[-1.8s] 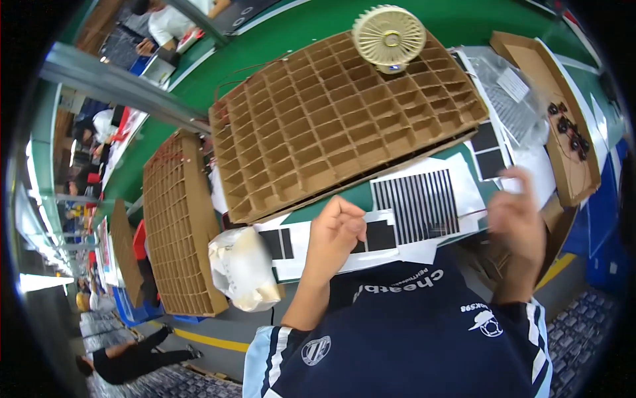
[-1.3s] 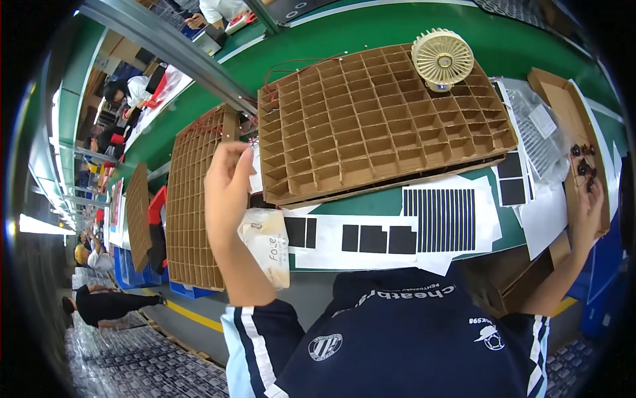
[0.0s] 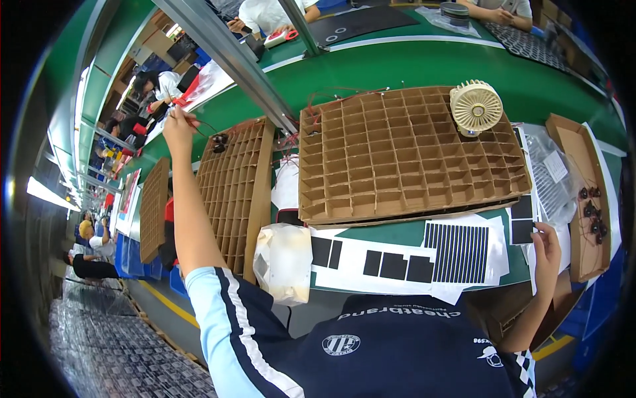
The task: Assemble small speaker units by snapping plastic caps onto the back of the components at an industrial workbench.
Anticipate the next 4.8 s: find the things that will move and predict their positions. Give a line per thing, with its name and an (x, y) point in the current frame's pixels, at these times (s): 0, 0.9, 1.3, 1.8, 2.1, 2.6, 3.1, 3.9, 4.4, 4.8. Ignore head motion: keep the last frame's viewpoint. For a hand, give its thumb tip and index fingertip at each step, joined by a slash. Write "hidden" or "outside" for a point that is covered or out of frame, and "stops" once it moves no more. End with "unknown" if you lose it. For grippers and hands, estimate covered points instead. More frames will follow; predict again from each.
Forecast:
round black speaker with red wire: hidden (526, 236) (504, 240) (521, 252) (501, 261) (478, 248) (473, 255) (473, 266) stops
round black speaker with red wire: hidden hidden (426, 240) (456, 286) stops
left hand: (175, 109)/(186, 120) (491, 265)/(492, 261) (431, 253)/(443, 232) (464, 300)/(490, 209) (504, 258)/(506, 238) (477, 233)/(493, 239) (475, 242)/(484, 247) (484, 273)/(478, 265) (480, 271)/(471, 262) (480, 273)/(471, 263)
right hand: (537, 235)/(538, 225) (538, 235)/(532, 217) (498, 233)/(515, 217) (501, 253)/(554, 233) (482, 270)/(551, 247) (493, 257)/(493, 252) (480, 259)/(479, 254) (489, 236)/(492, 229) stops

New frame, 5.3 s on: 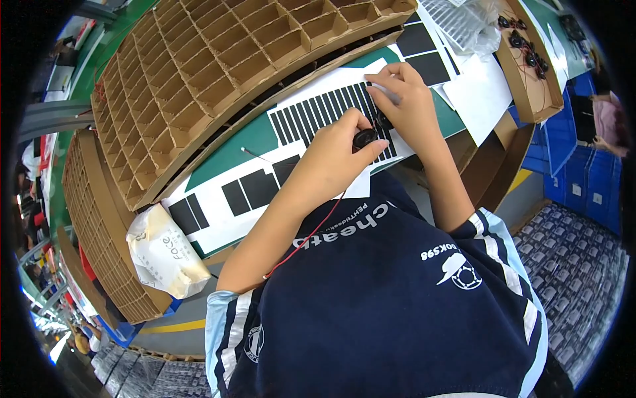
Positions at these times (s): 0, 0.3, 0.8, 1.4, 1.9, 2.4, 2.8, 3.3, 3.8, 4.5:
round black speaker with red wire: (365, 139) (368, 140) (374, 135) (339, 137) (331, 152) (326, 160) (330, 158) (324, 138) (315, 143) (318, 150)
thin black adhesive strip: (381, 121) (382, 120) hidden hidden (345, 144) (340, 153) (357, 154) (356, 149) (331, 150) (330, 156)
left hand: (384, 146)/(367, 135) (387, 147)/(367, 136) (387, 142)/(366, 132) (342, 149)/(346, 122) (326, 154)/(341, 135) (324, 166)/(334, 137) (313, 157)/(282, 90) (333, 140)/(322, 118) (300, 140)/(299, 125) (308, 139)/(309, 129)
right hand: (375, 91)/(372, 79) (380, 94)/(381, 85) (464, 75)/(450, 83) (410, 129)/(397, 80) (361, 148)/(361, 143) (349, 154)/(347, 126) (343, 181)/(344, 146) (337, 156)/(337, 133) (350, 158)/(362, 157) (341, 161)/(356, 152)

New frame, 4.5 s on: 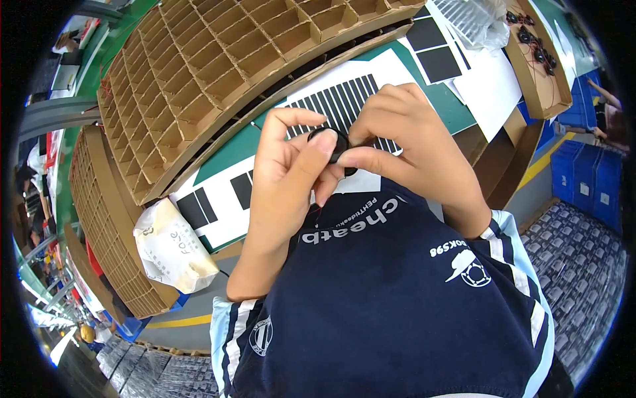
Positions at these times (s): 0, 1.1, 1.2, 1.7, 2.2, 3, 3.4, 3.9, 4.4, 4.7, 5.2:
round black speaker with red wire: (329, 143) (329, 142) (329, 142) (329, 145) (328, 124) (322, 134) (325, 136) (326, 138) (325, 140) (325, 150) (347, 146)
left hand: (319, 132)/(320, 122) (307, 120)/(316, 126) (315, 125)/(317, 124) (317, 125)/(317, 133) (290, 113)/(324, 102) (304, 118)/(305, 121) (301, 116)/(313, 122) (304, 115)/(319, 119) (287, 114)/(305, 127) (288, 119)/(309, 130) (337, 163)/(312, 131)
right hand: (353, 154)/(368, 146) (348, 162)/(358, 156) (347, 160)/(359, 153) (344, 157)/(360, 154) (347, 150)/(362, 149) (339, 150)/(356, 146) (343, 151)/(358, 145) (343, 150)/(361, 144) (350, 156)/(361, 148) (349, 162)/(368, 148) (363, 109)/(321, 112)

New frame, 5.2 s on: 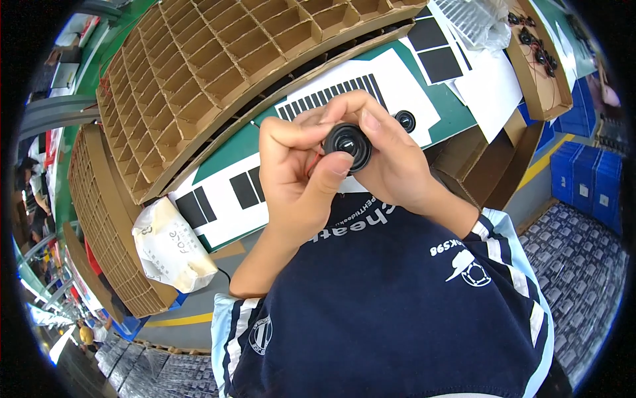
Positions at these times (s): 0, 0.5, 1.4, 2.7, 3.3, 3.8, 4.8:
round black speaker with red wire: (348, 147) (357, 150) (321, 98) hidden hidden hidden hidden
round black speaker with red wire: (404, 121) (404, 121) (404, 121) (364, 114) (361, 113) (362, 112) (351, 149)
thin black adhesive strip: (381, 100) (381, 100) (381, 100) (381, 100) (386, 113) (385, 111) (395, 137)
left hand: (338, 165)/(313, 132) (375, 183)/(332, 126) (338, 117)/(278, 90) (364, 130)/(356, 106) (367, 124)/(352, 101) (366, 124)/(354, 102) (338, 125)/(325, 104)
right hand: (365, 111)/(322, 112) (371, 96)/(308, 118) (380, 127)/(337, 126) (368, 82)/(368, 68) (368, 83)/(371, 71) (374, 87)/(373, 77) (386, 138)/(377, 130)

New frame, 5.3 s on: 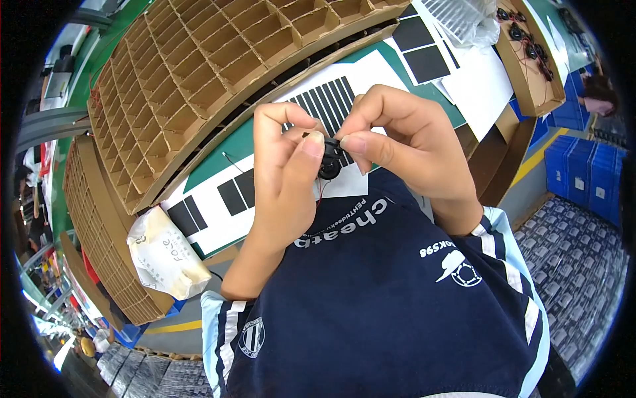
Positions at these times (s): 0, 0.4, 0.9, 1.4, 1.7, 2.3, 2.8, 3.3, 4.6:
round black speaker with red wire: (330, 150) (337, 161) (311, 136) (318, 139) (318, 142) (312, 144) (310, 143) (306, 148) (321, 139)
thin black adhesive strip: (338, 142) (353, 155) (352, 145) (332, 149) (338, 156) hidden hidden hidden hidden
left hand: (314, 136)/(303, 117) (329, 143)/(301, 103) (338, 136)/(318, 109) (287, 119)/(302, 122) (280, 112)/(312, 122) (316, 131)/(296, 122) (316, 127)/(309, 122) (267, 114)/(296, 125) (296, 118)/(316, 119)
right hand: (351, 141)/(350, 142) (350, 172)/(335, 133) (338, 152)/(326, 123) (349, 149)/(357, 149) (345, 161)/(355, 156) (342, 156)/(357, 147) (334, 164)/(349, 151) (332, 159)/(346, 150) (335, 164)/(358, 144)

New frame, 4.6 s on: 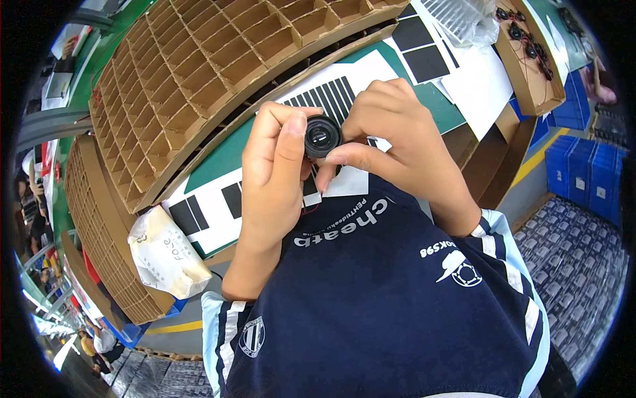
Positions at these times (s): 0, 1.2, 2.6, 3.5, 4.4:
round black speaker with red wire: (321, 136) (314, 142) (362, 165) (327, 161) (117, 181)
left hand: (296, 116)/(316, 117) (287, 126)/(299, 123) (394, 191)/(367, 133) (360, 178)/(327, 118) (84, 210)/(120, 141)
right hand: (335, 162)/(358, 143) (348, 152)/(359, 140) (367, 99)/(321, 134) (379, 73)/(333, 99) (305, 185)/(303, 171)

